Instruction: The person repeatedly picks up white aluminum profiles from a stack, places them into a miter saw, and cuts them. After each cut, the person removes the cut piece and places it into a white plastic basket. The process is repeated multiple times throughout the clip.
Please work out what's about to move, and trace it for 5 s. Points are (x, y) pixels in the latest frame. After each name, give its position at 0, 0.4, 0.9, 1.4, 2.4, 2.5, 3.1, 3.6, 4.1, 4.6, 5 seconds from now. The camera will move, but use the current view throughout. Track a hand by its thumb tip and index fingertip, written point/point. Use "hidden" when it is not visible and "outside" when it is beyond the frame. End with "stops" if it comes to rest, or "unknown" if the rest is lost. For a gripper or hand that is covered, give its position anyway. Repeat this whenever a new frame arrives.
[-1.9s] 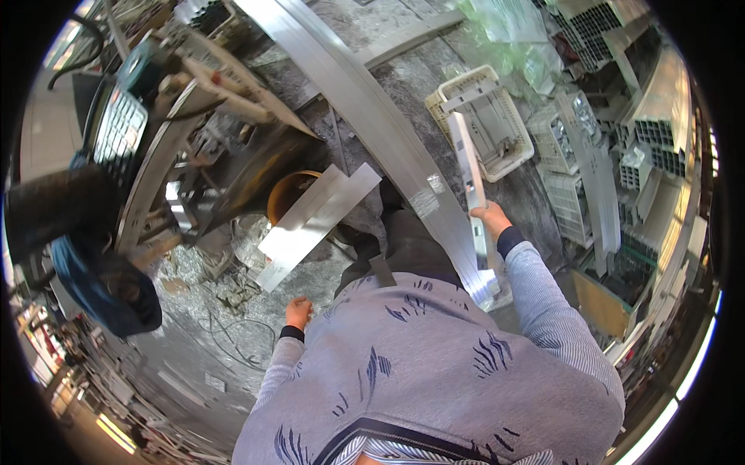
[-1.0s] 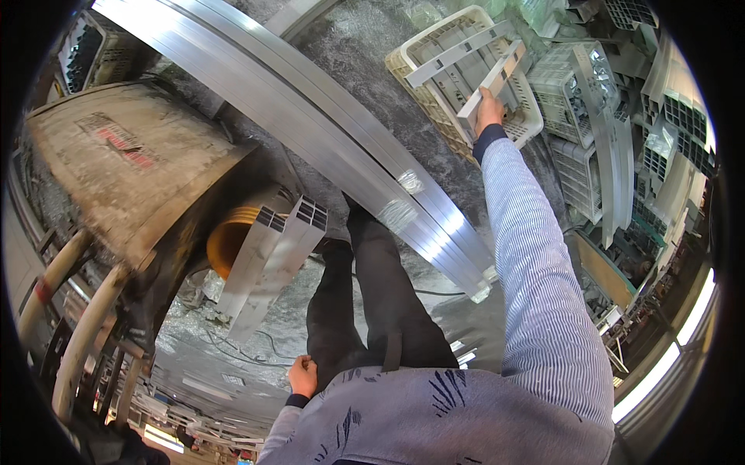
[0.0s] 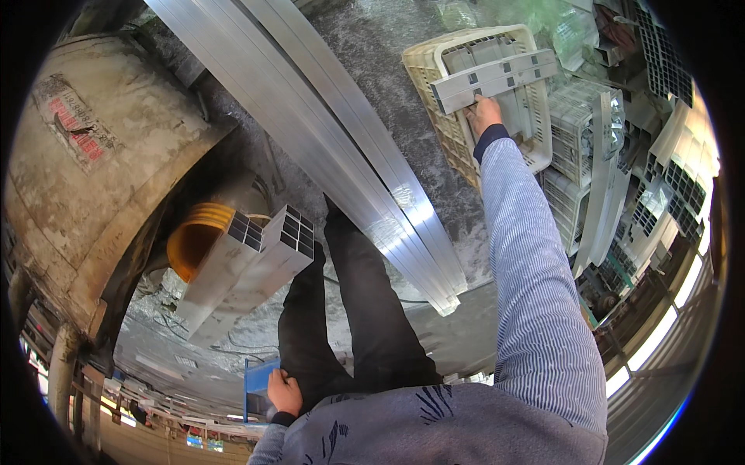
short aluminum profile with square holes: (494, 71) (494, 71) (493, 68) (489, 56) (482, 54) (483, 54) (487, 59) (482, 64) (484, 58) (484, 51) (491, 51)
left hand: (288, 379)/(285, 377) (288, 379)/(285, 377) (284, 377)/(281, 376) (278, 376)/(276, 375) (272, 371)/(269, 372) (272, 372)/(270, 372) (277, 372)/(276, 372) (276, 371)/(276, 371) (276, 371)/(275, 372) (270, 371)/(268, 372) (270, 370)/(268, 371)
right hand: (476, 94)/(475, 90) (480, 91)/(493, 90) (460, 69)/(470, 76) (428, 62)/(464, 59) (425, 55)/(459, 56) (425, 56)/(458, 58) (436, 81)/(454, 74) (442, 82)/(455, 78) (447, 78)/(468, 67) (424, 59)/(422, 67) (427, 61)/(430, 73)

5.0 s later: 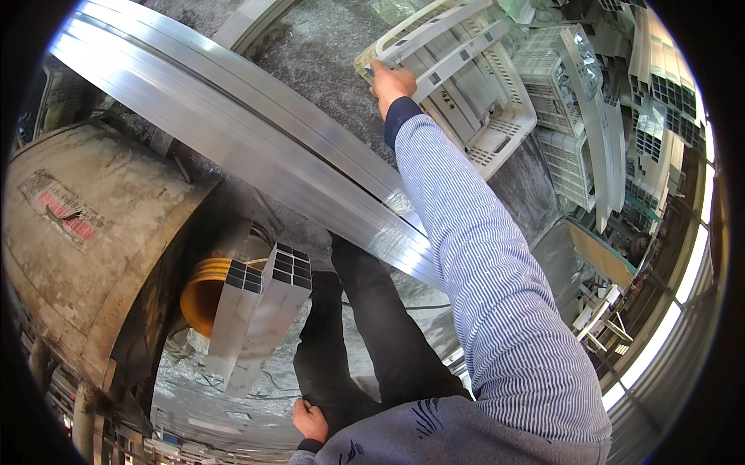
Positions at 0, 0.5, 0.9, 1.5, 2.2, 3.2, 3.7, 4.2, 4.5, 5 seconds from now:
short aluminum profile with square holes: (460, 57) (460, 57) (455, 61) (451, 62) (448, 68) stops
short aluminum profile with square holes: (431, 29) (433, 40) (433, 40) (433, 40) (425, 11) (443, 47) (427, 45) (434, 61) (440, 56) (437, 61)
right hand: (372, 61)/(381, 72) (394, 82)/(410, 86) (407, 87)/(428, 91) (427, 86)/(450, 80) (437, 18)/outside (478, 12)/(493, 23) (429, 45)/(424, 39) (440, 51)/(447, 35) (424, 55)/(469, 60) (418, 104)/(451, 95)

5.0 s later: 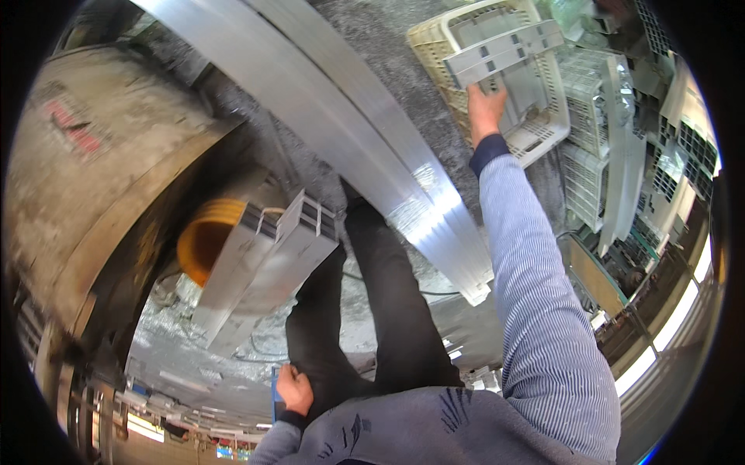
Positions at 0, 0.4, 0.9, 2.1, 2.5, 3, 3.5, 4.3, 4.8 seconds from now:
short aluminum profile: hidden (222, 275) (219, 281) (228, 404) (238, 411) (219, 383) (206, 373) (195, 408) (165, 416)
left hand: (298, 376)/(296, 376) (302, 370)/(299, 367) (308, 372)/(304, 370) (235, 390)/(219, 381) (282, 402)/(265, 394) (320, 379)/(300, 370) (308, 370)/(290, 360) (303, 402)/(288, 395) (253, 403)/(243, 393)
right hand: (468, 85)/(498, 85) (362, 221)/(364, 200) (257, 220)/(258, 207) (212, 301)/(232, 262) (157, 304)/(167, 270) (163, 347)/(160, 326) (143, 324)/(131, 305) (155, 362)/(140, 348) (160, 372)/(135, 348)

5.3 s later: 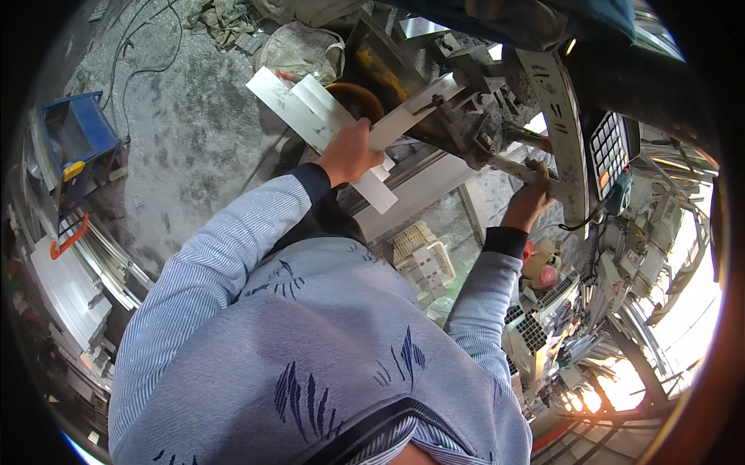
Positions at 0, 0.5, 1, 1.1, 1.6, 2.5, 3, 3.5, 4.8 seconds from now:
short aluminum profile: (410, 113) (428, 102) (434, 99) (434, 99) (434, 99) (408, 96) (402, 80) (415, 81) (418, 86)
left hand: (379, 152)/(366, 135) (411, 136)/(395, 120) (423, 131)/(407, 112) (423, 131)/(408, 112) (421, 129)/(406, 112) (390, 130)/(384, 110) (380, 115)/(372, 104) (387, 111)/(377, 103) (394, 128)/(389, 113)
right hand: (535, 165)/(537, 164) (537, 168)/(537, 169) (539, 170)/(541, 174) (539, 170)/(541, 173) (537, 171)/(534, 173) (525, 160)/(525, 153) (531, 157)/(546, 145) (541, 153)/(551, 141) (454, 156)/(483, 139)

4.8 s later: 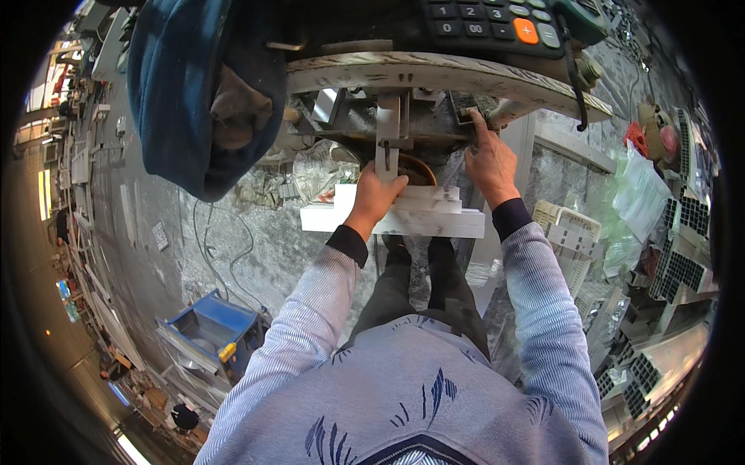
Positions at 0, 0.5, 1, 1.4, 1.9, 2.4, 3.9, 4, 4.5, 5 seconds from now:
short aluminum profile: (388, 131) (394, 129) (399, 131) (404, 133) (404, 131) (403, 132) (403, 167) stops
left hand: (405, 179)/(394, 171) (410, 172)/(399, 167) (416, 172)/(409, 167) (420, 168)/(408, 163) (422, 166)/(406, 157) (423, 166)/(405, 154) (411, 233)/(397, 217) (411, 232)/(397, 217) (412, 229)/(403, 223) (412, 229)/(404, 221)
right hand: (472, 148)/(474, 111) (478, 148)/(475, 113) (418, 138)/(398, 138) (413, 120)/(388, 123) (409, 115)/(387, 123) (410, 113)/(388, 123) (410, 175)/(389, 178) (410, 175)/(389, 178) (480, 137)/(486, 116) (481, 133)/(484, 103)

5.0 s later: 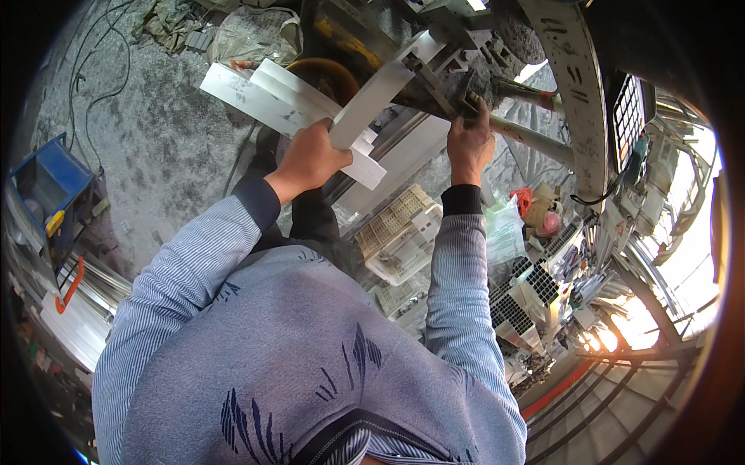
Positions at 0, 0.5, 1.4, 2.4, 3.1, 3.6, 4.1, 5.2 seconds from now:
short aluminum profile: (381, 90) (382, 93) (380, 95) (380, 96) (377, 98) (321, 115) (277, 155) (355, 116)
left hand: (349, 152)/(338, 139) (349, 153)/(336, 137) (354, 155)/(339, 138) (355, 156)/(344, 138) (338, 171)/(327, 154) (284, 221)/(270, 200) (225, 159)/(232, 138) (298, 202)/(287, 184)
right hand: (459, 117)/(480, 100) (427, 113)/(454, 94) (385, 67)/(380, 72) (382, 66)/(379, 73) (368, 82)/(362, 88) (288, 169)/(295, 153) (339, 171)/(335, 149) (383, 93)/(397, 71)

